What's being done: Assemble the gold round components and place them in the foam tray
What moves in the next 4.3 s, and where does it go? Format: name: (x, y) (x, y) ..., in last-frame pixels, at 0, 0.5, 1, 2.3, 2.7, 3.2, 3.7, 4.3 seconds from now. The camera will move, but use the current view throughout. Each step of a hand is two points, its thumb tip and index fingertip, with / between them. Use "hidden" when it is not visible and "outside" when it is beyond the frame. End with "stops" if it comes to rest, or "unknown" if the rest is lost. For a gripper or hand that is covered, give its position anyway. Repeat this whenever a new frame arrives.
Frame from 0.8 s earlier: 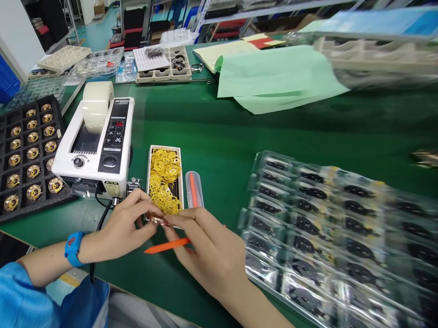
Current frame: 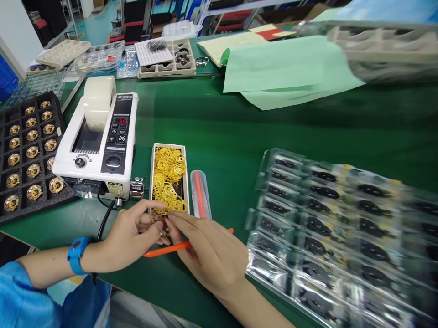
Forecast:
gold round watch case: (161, 226) (160, 226) (159, 224) (157, 221) (160, 220) (172, 217) (171, 218) (175, 221)
orange plastic pry stick: (186, 244) (186, 247) (182, 241) (194, 243) (199, 226) (233, 243) (227, 229) (207, 221)
left hand: (173, 227)/(167, 213) (165, 228)/(169, 216) (168, 227)/(170, 217) (176, 223)/(157, 228) (164, 218)/(158, 227) (132, 223)/(135, 207) (105, 203)/(108, 212) (172, 220)/(160, 231)
right hand: (171, 223)/(164, 218) (170, 228)/(160, 224) (170, 223)/(164, 224) (171, 223)/(174, 242) (172, 218)/(178, 242) (175, 231)/(178, 234) (182, 228)/(178, 230) (190, 214)/(187, 231)

